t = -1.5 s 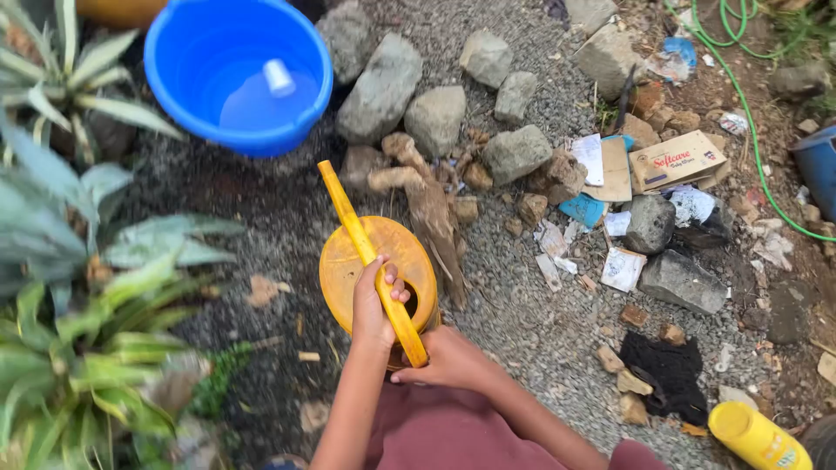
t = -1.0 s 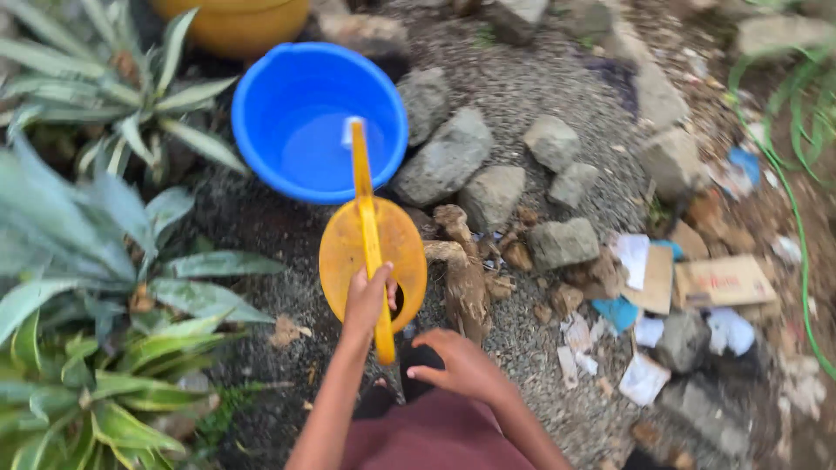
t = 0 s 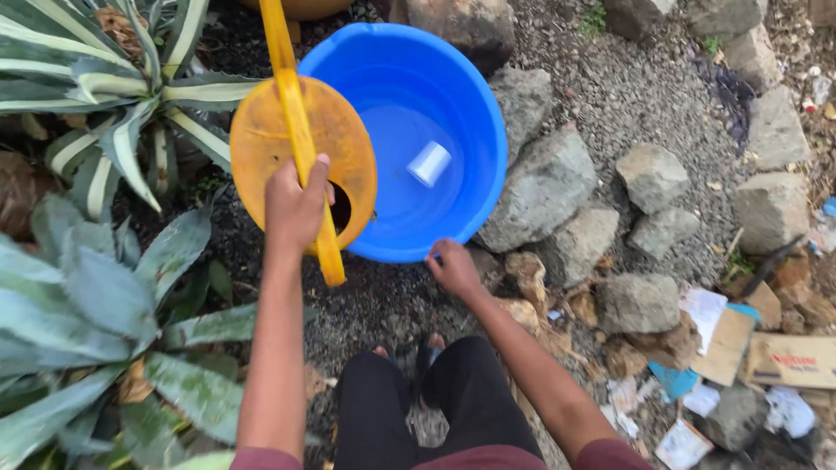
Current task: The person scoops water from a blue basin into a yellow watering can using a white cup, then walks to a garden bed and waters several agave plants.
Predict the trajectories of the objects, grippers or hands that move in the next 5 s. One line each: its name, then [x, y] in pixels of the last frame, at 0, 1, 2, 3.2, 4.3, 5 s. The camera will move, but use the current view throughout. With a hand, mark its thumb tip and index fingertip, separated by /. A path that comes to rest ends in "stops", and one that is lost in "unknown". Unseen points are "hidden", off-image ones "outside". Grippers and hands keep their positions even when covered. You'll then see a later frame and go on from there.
yellow watering can: [304, 163] [334, 173] [336, 164] hidden [323, 175] [322, 179]
white plastic cup: [430, 163] [428, 182] [417, 190] [389, 209] [440, 93] [412, 92]
left hand: [326, 158]/[329, 198] [344, 127]/[336, 131] [336, 137]/[327, 128] unknown
right hand: [429, 260]/[433, 257] [431, 205]/[432, 162] [431, 210]/[421, 174] [398, 224]/[387, 191] [430, 151]/[444, 87] [407, 151]/[422, 96]

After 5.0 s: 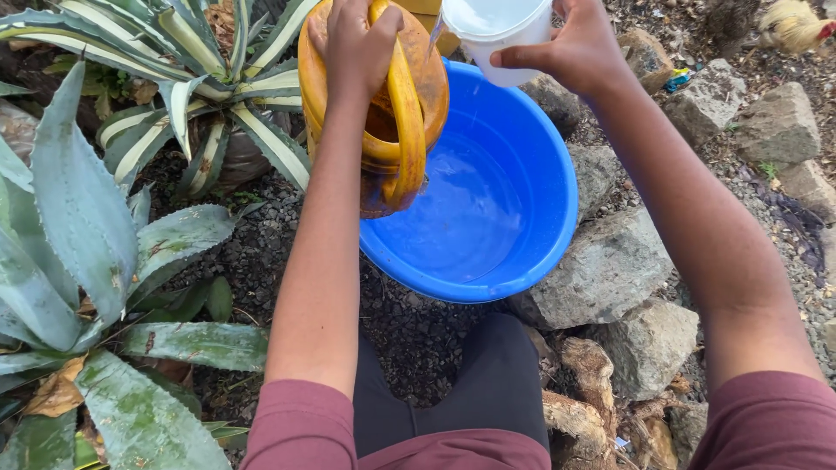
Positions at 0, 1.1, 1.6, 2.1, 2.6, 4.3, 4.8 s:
white plastic cup: [500, 34] outside outside outside outside outside [456, 11]
left hand: [390, 11]/[387, 3] [385, 17]/outside [372, 10]/[398, 0] stops
right hand: [496, 63]/outside [526, 17]/outside [514, 8]/outside [520, 9]/outside [521, 16]/outside [520, 10]/outside [499, 24]/outside

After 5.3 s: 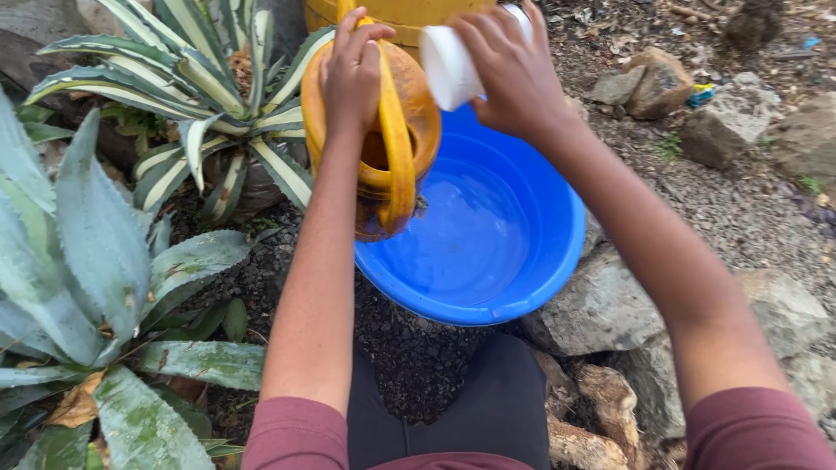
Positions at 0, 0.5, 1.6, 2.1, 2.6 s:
yellow watering can: [376, 131] [380, 123] [396, 133] [389, 133] [383, 135]
white plastic cup: [460, 61] [511, 238] [430, 243] [481, 189] [519, 89]
left hand: [371, 49]/[397, 40] [369, 40]/[381, 34] [418, 50]/[436, 48] [393, 47]/[412, 51] [375, 48]/[399, 47]
right hand: [486, 90]/[460, 24] [494, 244]/[487, 216] [431, 257]/[436, 213] [476, 210]/[498, 156] [514, 121]/[543, 36]

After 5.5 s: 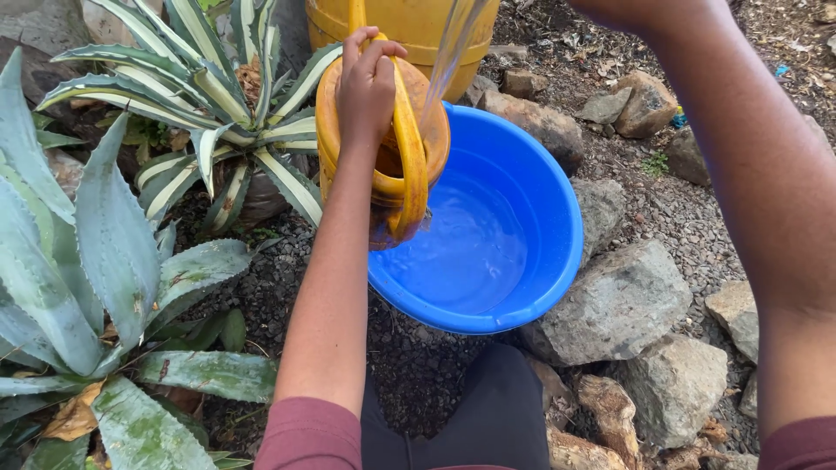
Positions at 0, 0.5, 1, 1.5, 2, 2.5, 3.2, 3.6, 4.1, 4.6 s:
yellow watering can: [387, 144] [388, 146] [384, 149] [377, 153] [369, 152] [377, 146] stops
white plastic cup: hidden hidden [500, 19] [441, 51] [484, 153] [497, 260] [458, 288] [444, 279] [485, 185] [517, 86]
left hand: [382, 63]/[404, 61] [382, 62]/[405, 62] [377, 65]/[401, 65] [370, 72]/[394, 72] [361, 72]/[387, 72] stops

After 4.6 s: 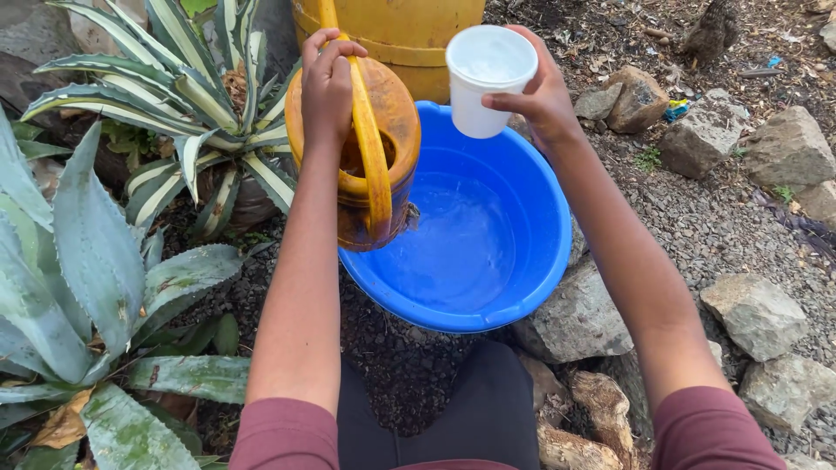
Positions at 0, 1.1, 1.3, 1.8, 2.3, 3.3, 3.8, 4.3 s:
white plastic cup: [489, 80] [457, 45] [457, 37] [449, 31] [449, 30] [445, 20] [432, 25] [418, 31]
right hand: [484, 110]/[507, 30] [448, 87]/[470, 15] [450, 83]/[477, 5] [445, 74]/[472, 4] [444, 69]/[470, 0] [447, 52]/outside unknown

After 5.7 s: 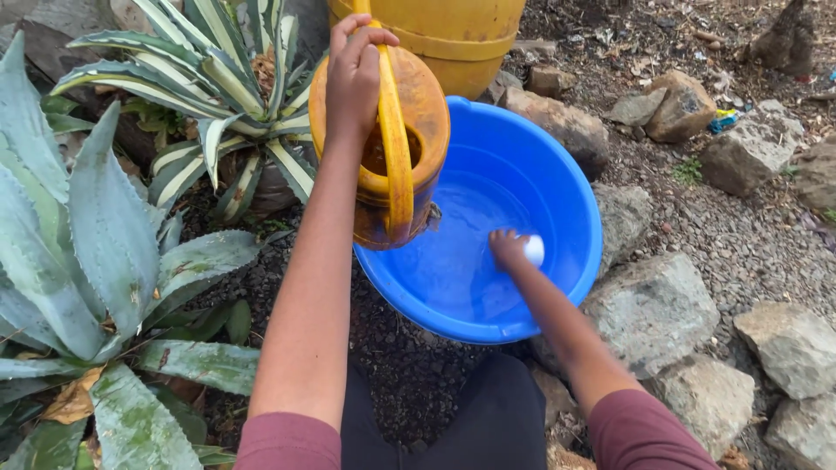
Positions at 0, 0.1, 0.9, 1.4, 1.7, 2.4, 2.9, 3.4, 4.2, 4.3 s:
yellow watering can: [384, 141] [385, 140] [378, 145] [384, 152] [384, 152] [381, 151] [380, 153] [377, 153] stops
white plastic cup: [526, 251] [518, 256] [445, 224] [523, 104] [508, 80] [487, 44] [489, 26] [490, 19] [442, 43] [434, 58]
right hand: [501, 259]/[496, 233] [494, 267]/[486, 241] [443, 241]/[450, 197] [519, 131]/[547, 64] [503, 120]/[529, 25] [484, 87]/outside [502, 53]/[517, 8] [514, 54]/[520, 19] [480, 65]/outside [470, 74]/[418, 26]

